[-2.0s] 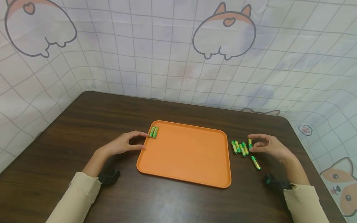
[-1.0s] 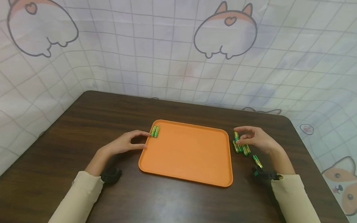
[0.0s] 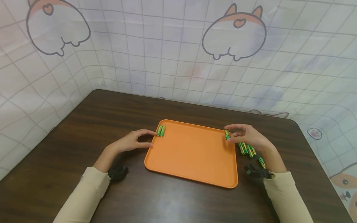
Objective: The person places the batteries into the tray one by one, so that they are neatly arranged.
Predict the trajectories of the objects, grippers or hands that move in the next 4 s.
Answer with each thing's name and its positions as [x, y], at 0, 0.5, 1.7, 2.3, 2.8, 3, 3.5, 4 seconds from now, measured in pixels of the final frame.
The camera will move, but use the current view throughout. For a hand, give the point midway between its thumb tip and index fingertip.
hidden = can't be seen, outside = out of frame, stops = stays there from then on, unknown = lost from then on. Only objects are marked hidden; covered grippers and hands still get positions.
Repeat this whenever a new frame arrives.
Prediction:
green and yellow battery: [227, 134] [218, 133] [194, 133] [187, 129] [178, 131] [174, 132] [167, 133] [166, 133]
right hand: [224, 134] [216, 133] [192, 132] [185, 129] [176, 130] [173, 131] [166, 132] [164, 131]

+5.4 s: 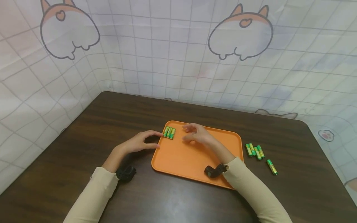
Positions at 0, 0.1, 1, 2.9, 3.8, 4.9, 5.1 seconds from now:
right hand: [182, 132] [183, 132] [195, 139] [246, 140] [263, 150] [268, 163] [267, 163]

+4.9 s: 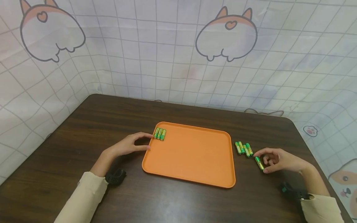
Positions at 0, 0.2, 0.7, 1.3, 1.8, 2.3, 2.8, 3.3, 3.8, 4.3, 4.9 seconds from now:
green and yellow battery: [259, 164] [259, 163] [260, 163] [253, 161] [244, 158] [232, 156] [223, 154] [217, 150] [207, 146] [196, 141] [189, 138]
right hand: [256, 161] [256, 160] [256, 160] [250, 158] [241, 155] [230, 155] [221, 152] [215, 148] [205, 145] [195, 140] [188, 137]

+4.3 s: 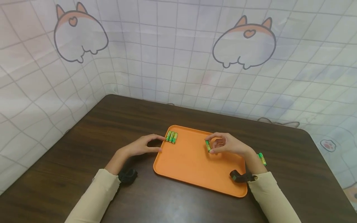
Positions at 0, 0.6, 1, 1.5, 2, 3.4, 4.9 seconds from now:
green and yellow battery: [209, 146] [201, 143] [196, 139] [189, 140] [183, 138] [178, 138] [179, 139]
right hand: [207, 145] [200, 141] [195, 137] [187, 138] [182, 137] [179, 135] [195, 134]

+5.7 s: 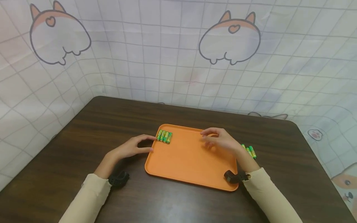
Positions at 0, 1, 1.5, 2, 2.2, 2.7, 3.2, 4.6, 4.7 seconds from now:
green and yellow battery: [253, 152] [253, 152] [253, 152] [253, 152] [252, 152] [252, 152] [251, 150] [221, 148] [219, 147]
right hand: [201, 135] [227, 137] [241, 141] [247, 149] [247, 151] [248, 150] [247, 149] [218, 146] [216, 146]

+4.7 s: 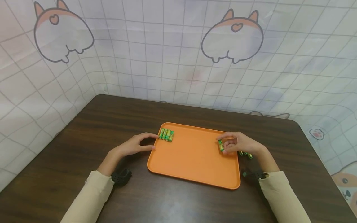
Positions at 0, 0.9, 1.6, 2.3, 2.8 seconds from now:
green and yellow battery: [221, 146] [200, 141] [184, 137] [176, 136] [174, 136]
right hand: [218, 145] [197, 140] [183, 136] [175, 135] [173, 134]

